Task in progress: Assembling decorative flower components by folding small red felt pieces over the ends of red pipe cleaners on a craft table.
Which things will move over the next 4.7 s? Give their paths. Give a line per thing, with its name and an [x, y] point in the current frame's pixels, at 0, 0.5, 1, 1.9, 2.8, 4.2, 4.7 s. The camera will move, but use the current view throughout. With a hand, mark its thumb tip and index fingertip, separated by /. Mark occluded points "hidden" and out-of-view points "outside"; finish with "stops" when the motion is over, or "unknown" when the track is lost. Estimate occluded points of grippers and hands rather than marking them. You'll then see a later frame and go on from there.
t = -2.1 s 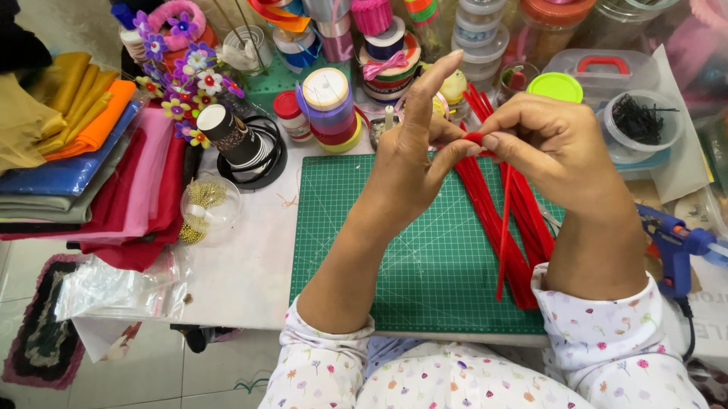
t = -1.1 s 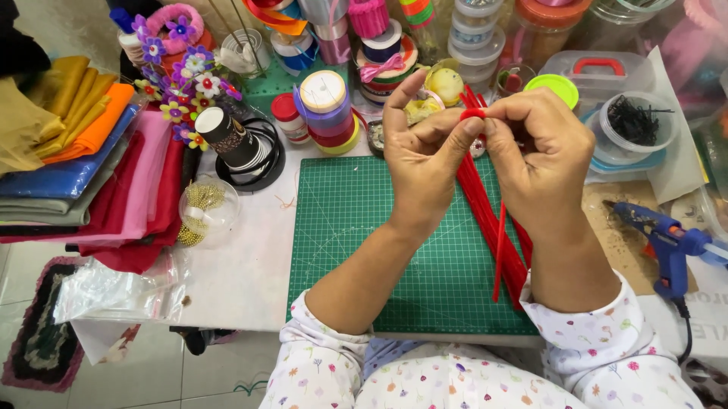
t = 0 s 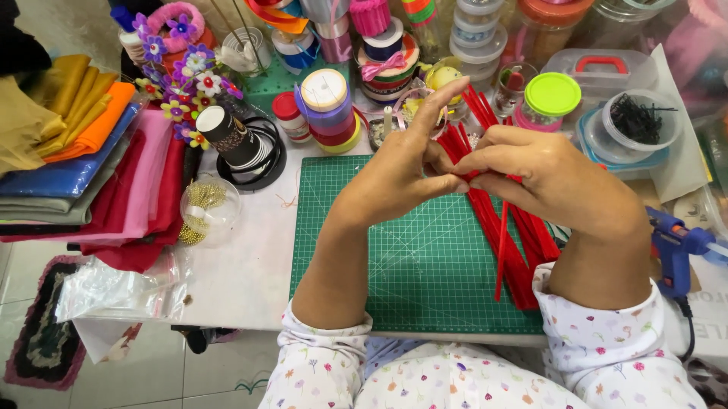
coiled red pipe cleaner: [468, 177] [478, 115] [459, 108] [471, 142] [471, 151] [464, 178] [479, 109]
left hand: [462, 186]/[465, 82] [482, 125]/[426, 58] [457, 116]/[407, 66] [472, 145]/[437, 58] [464, 152]/[445, 58] [457, 188]/[474, 98] [484, 121]/[435, 68]
right hand: [474, 179]/[457, 170] [490, 116]/[492, 110] [482, 130]/[477, 114] [474, 144]/[462, 129] [474, 153]/[458, 136] [474, 175]/[449, 167] [493, 104]/[485, 96]

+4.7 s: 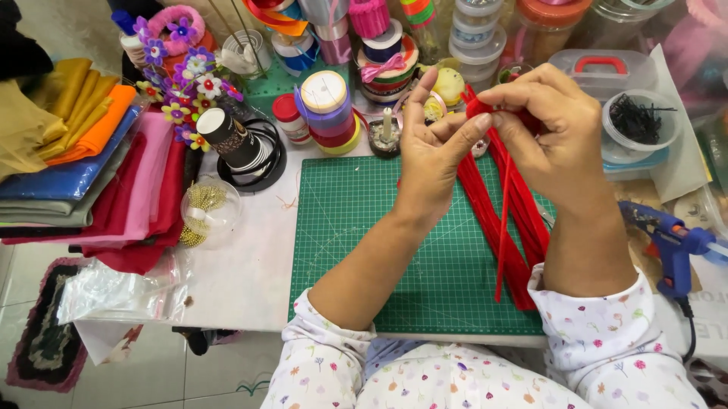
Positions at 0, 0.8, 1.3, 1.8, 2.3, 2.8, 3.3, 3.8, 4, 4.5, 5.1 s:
coiled red pipe cleaner: [478, 110] [461, 112] [472, 140] [472, 145] [472, 117] [468, 122] [480, 123] [479, 118] [473, 130] [444, 99] [455, 114]
left hand: [483, 122]/[434, 70] [462, 115]/[405, 50] [479, 142]/[433, 51] [484, 153]/[437, 57] [475, 124]/[419, 67] [471, 127]/[401, 40] [483, 134]/[425, 53] [475, 129]/[409, 50] [476, 137]/[407, 46] [440, 105]/[395, 63] [453, 118]/[407, 62]
right hand: [492, 105]/[484, 97] [483, 123]/[478, 125] [487, 133]/[480, 135] [482, 140]/[487, 150] [492, 110]/[494, 122] [482, 121]/[481, 114] [497, 119]/[499, 130] [494, 113]/[493, 115] [484, 124]/[482, 123] [442, 135]/[462, 113] [474, 115]/[475, 118]

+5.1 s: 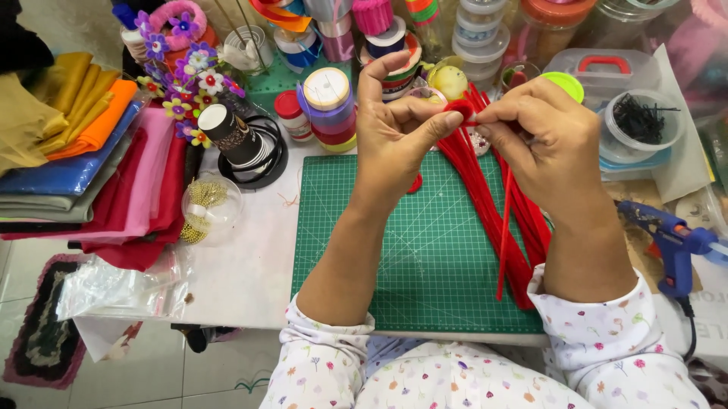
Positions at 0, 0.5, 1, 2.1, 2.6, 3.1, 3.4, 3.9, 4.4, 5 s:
coiled red pipe cleaner: [460, 111] [460, 140] [476, 116] [469, 127] [467, 127] [476, 116] [473, 124] [478, 128] [484, 123] [473, 129]
left hand: [458, 115]/[411, 58] [460, 145]/[431, 65] [471, 122]/[426, 58] [473, 133]/[435, 76] [470, 134]/[437, 76] [471, 112]/[488, 107] [450, 95]/[462, 112] [466, 128]/[468, 121] [478, 135]/[465, 92] [469, 136]/[440, 57]
right hand: [479, 112]/[480, 115] [478, 138]/[488, 135] [495, 101]/[518, 83] [478, 122]/[481, 125] [476, 123]/[482, 130] [484, 127]/[486, 136] [482, 121]/[483, 127] [491, 119]/[490, 126] [497, 114]/[498, 118] [477, 128]/[476, 121]

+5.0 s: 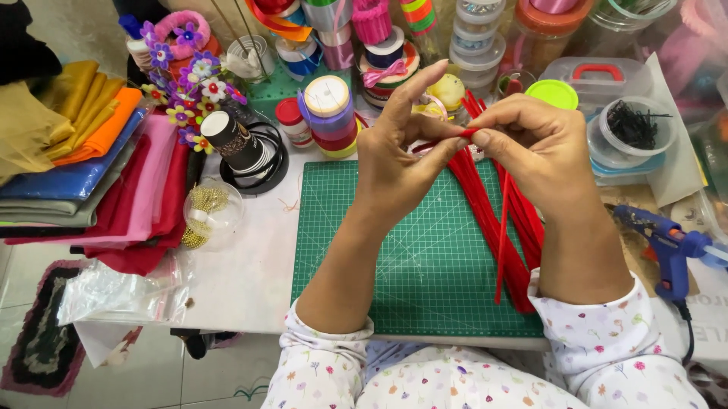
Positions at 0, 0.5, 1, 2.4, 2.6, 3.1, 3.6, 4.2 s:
coiled red pipe cleaner: [470, 134] [472, 128] [481, 125] [495, 116] [489, 119] [490, 120] [492, 121] [482, 125]
left hand: [466, 140]/[438, 65] [457, 128]/[445, 73] [466, 131]/[452, 86] [481, 129]/[478, 123] [470, 124]/[468, 119] [477, 132]/[468, 130] stops
right hand: [473, 133]/[473, 126] [484, 121]/[486, 125] [495, 119]/[496, 117] [510, 112]/[512, 113] [506, 114]/[508, 114] [506, 114]/[509, 115] [504, 116]/[506, 116] [485, 126]/[488, 123]

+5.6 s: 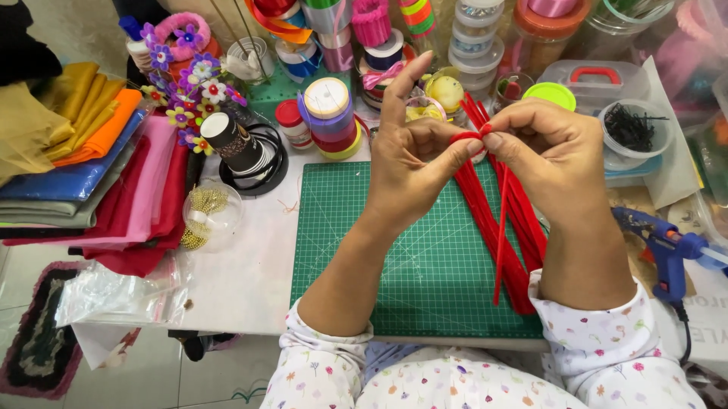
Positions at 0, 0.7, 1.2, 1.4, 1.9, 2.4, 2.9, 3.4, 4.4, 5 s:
coiled red pipe cleaner: [470, 139] [473, 157] [482, 123] [474, 121] [465, 119] [469, 119] [464, 114] [476, 127] [478, 135] [475, 127]
left hand: [481, 144]/[428, 59] [484, 166]/[454, 75] [488, 138]/[420, 73] [481, 133]/[417, 74] [474, 127]/[406, 63] [479, 128]/[411, 64] [468, 126]/[417, 73] [482, 140]/[435, 80] [486, 147]/[425, 71] [476, 133]/[418, 60]
right hand: [486, 134]/[489, 132] [484, 152]/[480, 156] [500, 117]/[500, 121] [492, 115]/[495, 118] [484, 120]/[492, 126] [489, 119]/[496, 129] [484, 122]/[485, 123] [493, 138]/[488, 126] [490, 134]/[491, 130] [493, 128]/[489, 123]

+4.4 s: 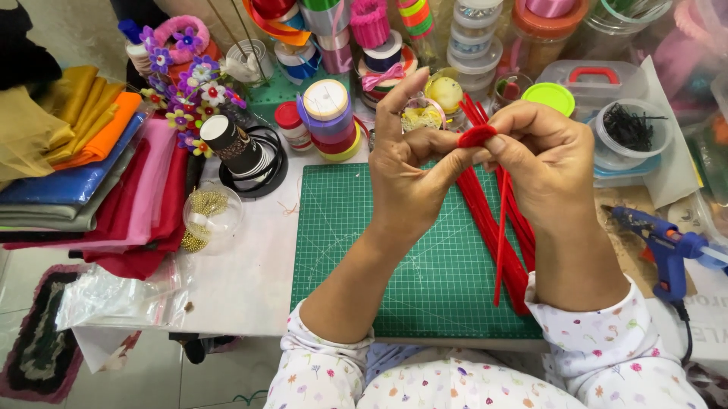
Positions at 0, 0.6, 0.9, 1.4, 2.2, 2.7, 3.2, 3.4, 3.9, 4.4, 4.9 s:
left hand: [484, 149]/[423, 73] [474, 135]/[416, 62] [473, 133]/[410, 64] [473, 133]/[416, 67] [471, 142]/[432, 63] [475, 143]/[433, 70] [476, 143]/[439, 77] [480, 142]/[447, 85] [468, 133]/[420, 67] [480, 142]/[436, 76] [477, 149]/[452, 87]

